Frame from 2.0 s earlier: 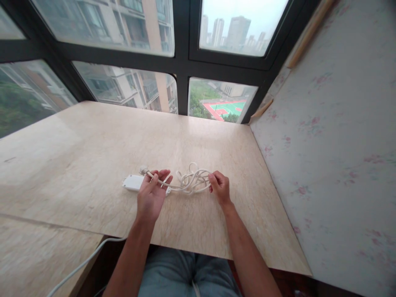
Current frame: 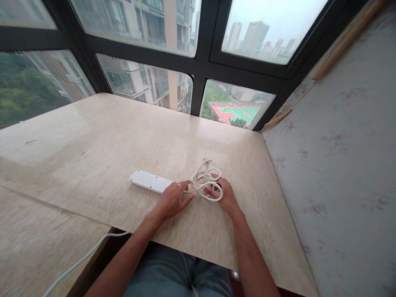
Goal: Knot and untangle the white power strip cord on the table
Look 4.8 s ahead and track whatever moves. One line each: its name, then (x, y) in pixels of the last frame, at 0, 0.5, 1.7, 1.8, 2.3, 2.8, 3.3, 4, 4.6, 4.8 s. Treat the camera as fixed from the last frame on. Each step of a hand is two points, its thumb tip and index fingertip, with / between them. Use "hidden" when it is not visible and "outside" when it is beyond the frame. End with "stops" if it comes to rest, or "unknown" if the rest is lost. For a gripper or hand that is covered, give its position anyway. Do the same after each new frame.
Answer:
white power strip with cord: (197, 185) (223, 170) (221, 185) (221, 185) (217, 181) (219, 177) (218, 180) (216, 179) (214, 179) (213, 182)
left hand: (192, 196)/(191, 184) (162, 184)/(165, 182) (208, 181)/(212, 167) (219, 184)/(221, 169) (214, 173)/(216, 171) (216, 172)/(216, 167) (215, 174)/(216, 167) (213, 169)/(214, 166) (214, 170)/(214, 166) (214, 170)/(215, 170)
right hand: (205, 189)/(211, 175) (226, 176)/(233, 174) (218, 222)/(217, 206) (212, 229)/(207, 215) (248, 202)/(247, 197) (234, 184)/(234, 175) (237, 198)/(234, 194) (229, 200)/(230, 204) (232, 184)/(227, 180) (223, 176)/(217, 171)

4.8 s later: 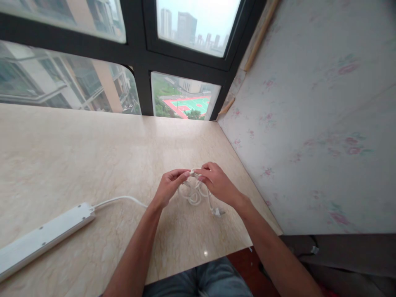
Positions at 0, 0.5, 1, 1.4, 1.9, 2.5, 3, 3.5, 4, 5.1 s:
white power strip with cord: (193, 188) (193, 192) (191, 190) (193, 193) (189, 191) (189, 192) (186, 195) (188, 195) (187, 194) (198, 190)
left hand: (189, 174)/(190, 172) (189, 175)/(186, 185) (185, 170)/(187, 174) (196, 178)/(196, 182) (178, 165)/(181, 171) (187, 171)/(185, 176) (159, 161)/(162, 168) (163, 163)/(159, 157) (171, 168)/(167, 163) (167, 163)/(174, 167)
right hand: (200, 176)/(192, 173) (195, 176)/(191, 178) (205, 180)/(199, 181) (203, 184)/(198, 184) (207, 187)/(201, 186) (207, 187)/(200, 186) (214, 191)/(206, 189) (209, 184)/(207, 184) (203, 194)/(200, 188) (214, 192)/(214, 185)

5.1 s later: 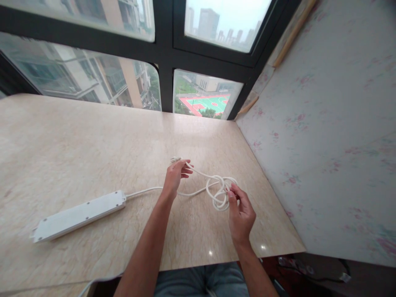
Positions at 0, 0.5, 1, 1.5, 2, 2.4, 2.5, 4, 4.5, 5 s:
white power strip with cord: (216, 189) (223, 184) (218, 183) (216, 190) (213, 186) (212, 184) (213, 184) (217, 195) (212, 192) (214, 192)
left hand: (186, 159)/(191, 163) (204, 169)/(205, 183) (221, 186)/(215, 184) (219, 181)/(217, 185) (212, 173)/(209, 179) (207, 170)/(205, 176) (207, 170)/(205, 176) (210, 172)/(207, 180) (208, 172)/(207, 179) (206, 170)/(207, 176)
right hand: (230, 193)/(231, 186) (237, 187)/(238, 182) (225, 194)/(226, 186) (222, 184)/(219, 179) (219, 180)/(217, 185) (226, 202)/(223, 202) (227, 202)/(224, 202) (233, 206)/(229, 205) (211, 175)/(207, 174) (221, 178)/(215, 179)

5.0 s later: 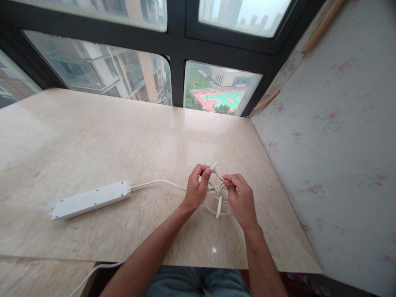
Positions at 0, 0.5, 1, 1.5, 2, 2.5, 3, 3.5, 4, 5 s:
white power strip with cord: (217, 193) (216, 198) (209, 183) (212, 168) (216, 170) (218, 170) (215, 170) (226, 174) (228, 170) (208, 182)
left hand: (209, 169)/(210, 175) (202, 166)/(206, 172) (191, 158)/(195, 165) (197, 162)/(195, 157) (209, 176)/(205, 152) (214, 180)/(212, 157) (201, 163)/(198, 155) (217, 191)/(213, 182) (183, 175)/(182, 179) (148, 182)/(152, 177)
right hand: (225, 179)/(219, 180) (232, 183)/(226, 185) (278, 192)/(276, 192) (273, 205)/(272, 201) (243, 208)/(238, 209) (222, 208)/(219, 205) (212, 192)/(207, 186) (258, 173)/(247, 168) (286, 176)/(289, 170) (275, 197)/(274, 203)

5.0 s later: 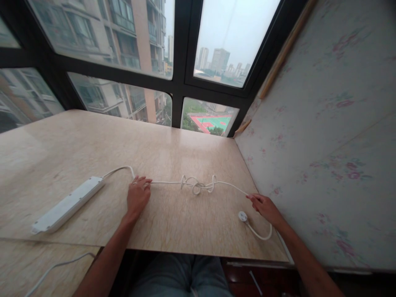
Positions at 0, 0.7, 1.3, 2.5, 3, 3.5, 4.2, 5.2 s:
white power strip with cord: (197, 185) (204, 178) (207, 178) (202, 177) (202, 185) (201, 184) (200, 182) (194, 179)
left hand: (149, 184)/(153, 181) (207, 189)/(210, 184) (207, 186)/(209, 186) (207, 183)/(204, 185) (203, 196)/(200, 191) unknown
right hand: (248, 196)/(249, 203) (228, 175)/(225, 172) (210, 182)/(210, 187) (261, 168)/(257, 162) unknown

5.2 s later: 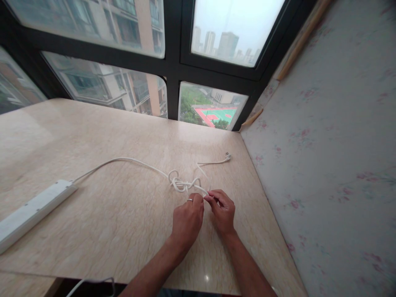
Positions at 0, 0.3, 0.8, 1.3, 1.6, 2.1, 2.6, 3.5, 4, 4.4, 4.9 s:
white power strip with cord: (187, 185) (188, 190) (182, 195) (186, 193) (188, 189) (185, 187) (183, 186) (186, 190) (181, 201) (185, 196) (182, 190)
left hand: (199, 202)/(200, 203) (203, 216)/(202, 213) (188, 233)/(187, 226) (196, 218)/(200, 211) (182, 262)/(187, 258) (210, 210)/(204, 199) (197, 228)/(199, 219) (152, 244)/(155, 239) (201, 247)/(202, 236) (227, 206)/(226, 201) (224, 211)/(226, 194)
right hand: (207, 196)/(206, 196) (211, 192)/(211, 193) (204, 196)/(203, 195) (209, 194)/(207, 194) (211, 191)/(210, 190) (211, 193)/(209, 192) (211, 192)/(209, 193) (213, 190)/(211, 188) (206, 199)/(209, 184) (231, 208)/(212, 194) (225, 200)/(211, 197)

